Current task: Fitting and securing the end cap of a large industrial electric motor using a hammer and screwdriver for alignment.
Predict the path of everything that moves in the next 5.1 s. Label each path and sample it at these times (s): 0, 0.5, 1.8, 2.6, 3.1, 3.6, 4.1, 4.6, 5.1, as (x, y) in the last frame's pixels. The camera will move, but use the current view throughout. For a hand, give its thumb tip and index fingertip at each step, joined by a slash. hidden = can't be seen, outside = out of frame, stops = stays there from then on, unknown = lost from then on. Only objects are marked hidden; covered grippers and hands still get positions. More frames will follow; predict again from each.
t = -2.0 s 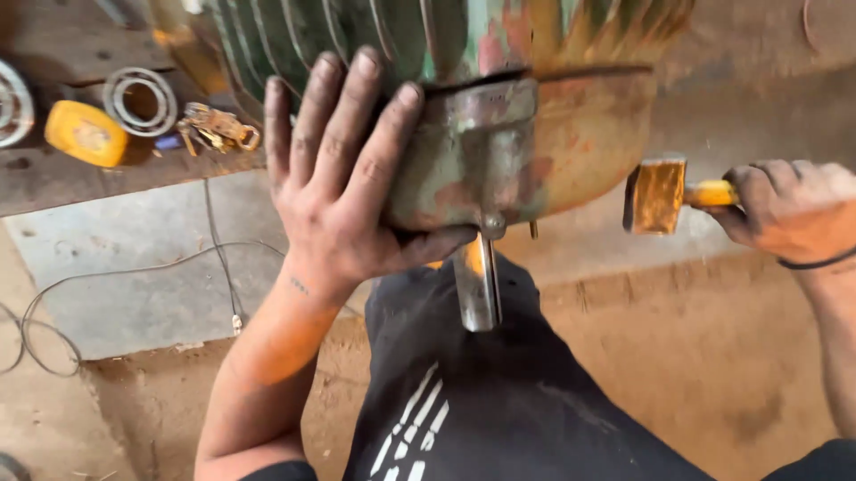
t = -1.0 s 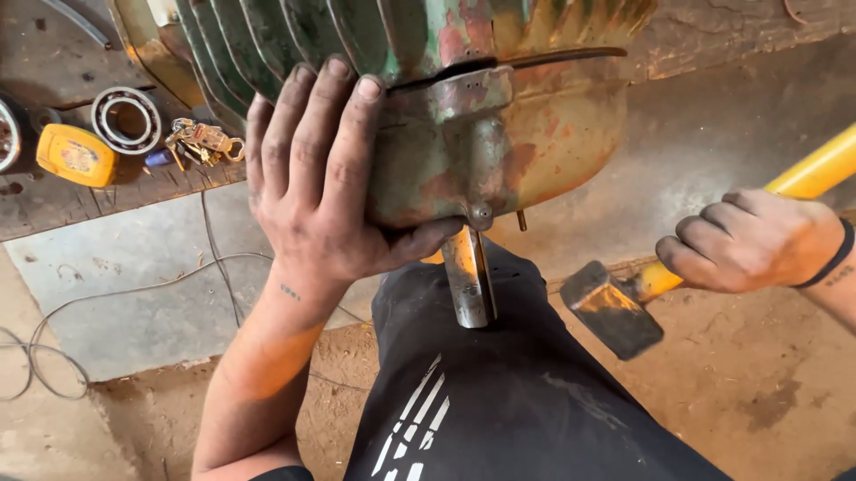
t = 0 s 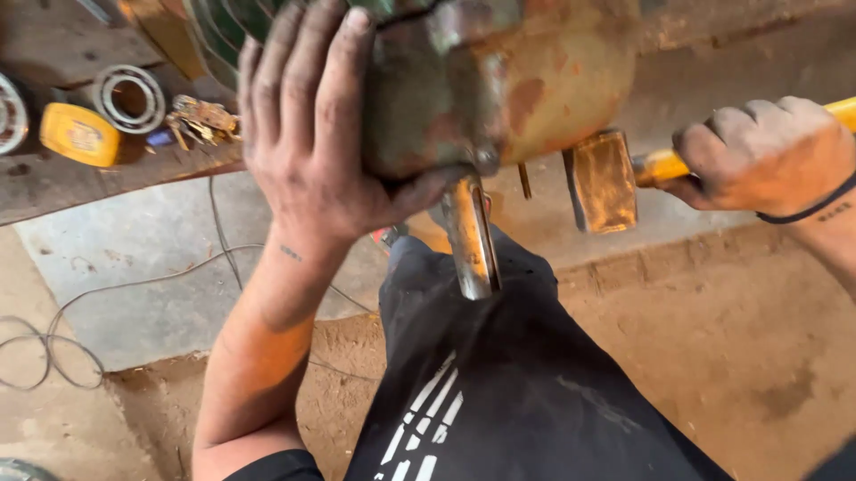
hammer with yellow handle: (662, 167) (649, 186) (601, 257) (568, 200) (561, 247) (571, 312) (637, 276) (693, 35) (683, 49)
green motor end cap: (481, 87) (475, 87) (472, 104) (460, 90) (463, 88) (462, 92) (464, 103) (464, 124) (464, 124)
left hand: (457, 181)/(356, 25) (460, 166)/(362, 17) (417, 186)/(339, 49) (408, 183)/(306, 40) (408, 180)/(302, 35) (409, 181)/(304, 40) (405, 185)/(287, 50) (392, 197)/(394, 176) (400, 186)/(397, 187)
right hand: (650, 162)/(729, 162) (642, 192)/(704, 178) (622, 262)/(682, 226) (583, 218)/(647, 180) (578, 261)/(639, 213) (587, 321)/(643, 272) (626, 274)/(678, 240) (670, 45)/(694, 52) (572, 173)/(571, 183)

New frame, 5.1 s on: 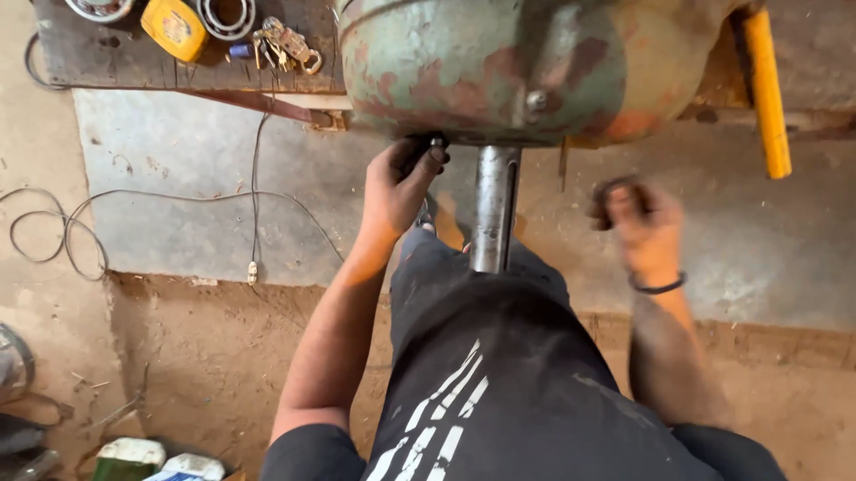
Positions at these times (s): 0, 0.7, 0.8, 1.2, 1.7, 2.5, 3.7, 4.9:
right hand: (605, 188)/(602, 200) (570, 172)/(553, 205) (568, 173)/(553, 205) (568, 173)/(554, 207) (570, 176)/(555, 207) (563, 179)/(556, 212) stops

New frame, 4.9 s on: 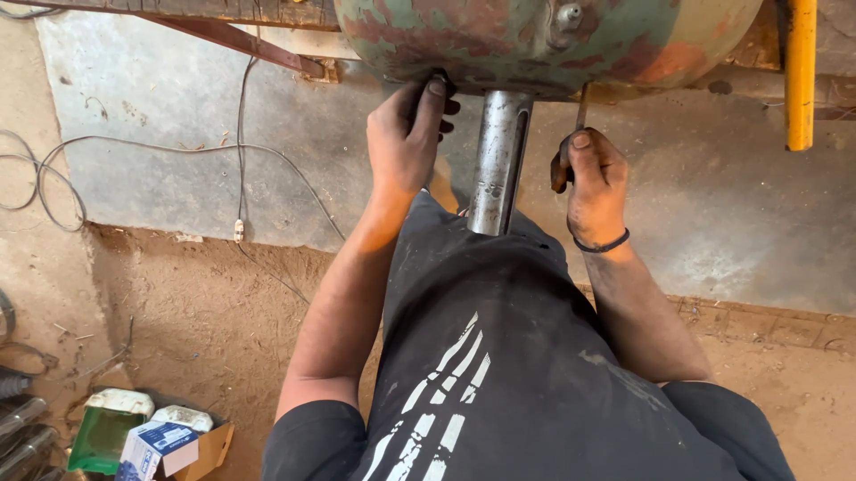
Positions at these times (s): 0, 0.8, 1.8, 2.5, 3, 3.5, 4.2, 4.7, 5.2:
red and black screwdriver: hidden hidden hidden hidden hidden hidden outside outside (453, 252)
left hand: (436, 85)/(453, 94) (438, 87)/(429, 91) (421, 82)/(424, 101) (434, 72)/(434, 85) (442, 76)/(441, 83) (443, 96)/(448, 81) (408, 124)/(394, 100) (377, 119)/(368, 122) (430, 149)/(453, 141)
right hand: (577, 134)/(567, 171) (577, 135)/(563, 169) (577, 133)/(566, 172) (576, 128)/(555, 171) (583, 129)/(560, 173) (593, 130)/(570, 182) outside outside (439, 250)/(469, 239)

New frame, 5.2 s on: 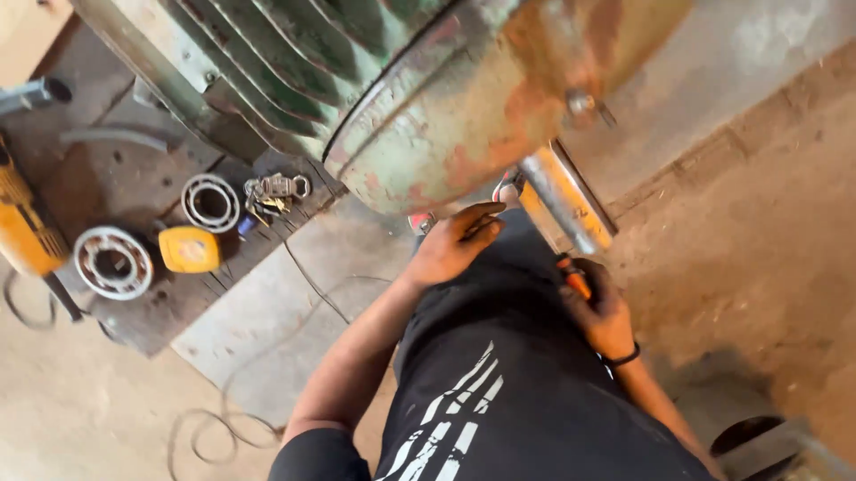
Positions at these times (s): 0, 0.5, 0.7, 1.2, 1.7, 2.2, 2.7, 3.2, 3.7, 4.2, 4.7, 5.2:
red and black screwdriver: (572, 277) (537, 271) (542, 272) (549, 278) (544, 275) (550, 272) (546, 271) (541, 273) (543, 267) (534, 267) (536, 274) (542, 276)
left hand: (496, 230)/(504, 206) (480, 214)/(496, 188) (481, 212)/(495, 187) (490, 206)/(505, 203) (497, 213)/(513, 220) (497, 218)/(514, 223) (498, 217)/(514, 224) (500, 215)/(515, 223) (501, 210)/(512, 218) (498, 208)/(507, 213) (495, 207)/(503, 213) (503, 235)/(506, 241)
right hand: (561, 285)/(575, 254) (533, 302)/(549, 271) (539, 300)/(547, 267) (569, 280)/(549, 300) (551, 302)/(562, 272) (559, 298)/(569, 269) (551, 299)/(564, 270) (564, 298)/(548, 310) (570, 276)/(559, 307) (545, 298)/(544, 281) (551, 298)/(552, 290) (595, 287)/(582, 282)

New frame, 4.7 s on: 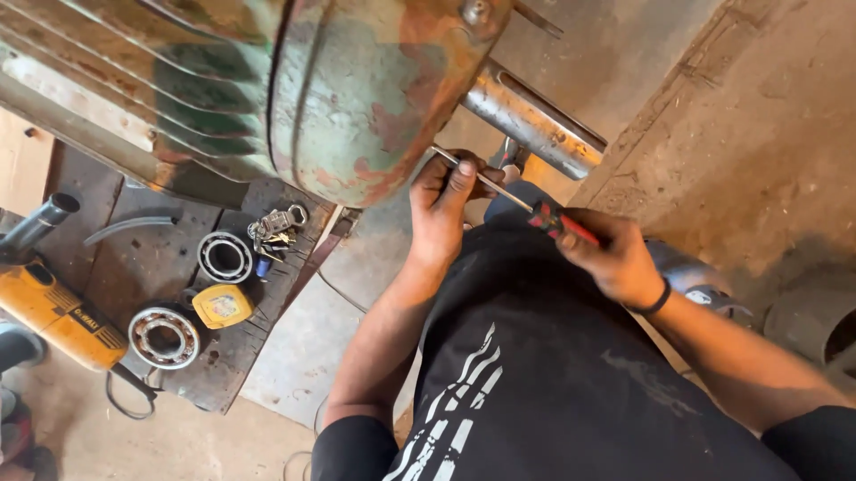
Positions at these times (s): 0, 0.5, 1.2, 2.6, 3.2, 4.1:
red and black screwdriver: (542, 215) (554, 215) (519, 189) (328, 288) outside outside
thin metal rod: (538, 20) (538, 20) outside (682, 10) outside outside
left hand: (467, 161)/(480, 164) (489, 187)/(497, 192) (499, 187)/(503, 184) (274, 279)/(300, 284) outside outside
right hand: (562, 233)/(562, 226) (608, 207)/(596, 209) (539, 4)/(538, 28) (686, 40)/(677, 41) outside outside

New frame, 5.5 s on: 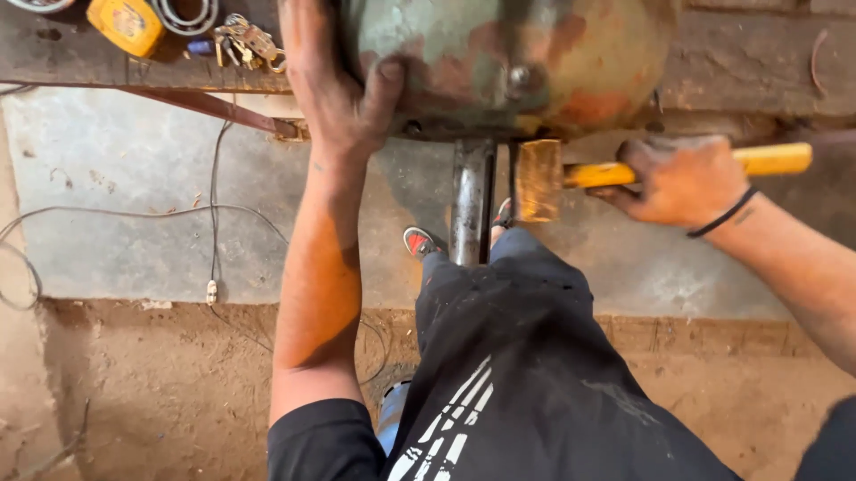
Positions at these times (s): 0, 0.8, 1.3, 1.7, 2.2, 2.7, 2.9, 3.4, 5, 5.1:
hammer with yellow handle: (602, 175) (617, 216) (607, 171) (615, 205) (615, 171) (592, 259) (619, 235) (725, 5) outside outside
green motor end cap: (508, 64) (508, 68) (501, 59) (510, 61) (502, 50) (516, 26) (525, 14) outside (437, 81) (437, 81)
left hand: (393, 68)/outside (389, 56)/outside (383, 58)/outside (384, 64)/outside (383, 61)/outside (382, 39)/outside (386, 20)/outside outside (350, 141)/(353, 165) (473, 221)/(495, 200)
right hand: (602, 199)/(639, 168) (615, 229)/(653, 198) (588, 212)/(637, 169) (605, 232)/(644, 194) (603, 209)/(647, 170) (584, 273)/(588, 277) (613, 248)/(611, 257) (718, 32)/(736, 36) (706, 215)/(709, 202) (704, 233)/(704, 222)

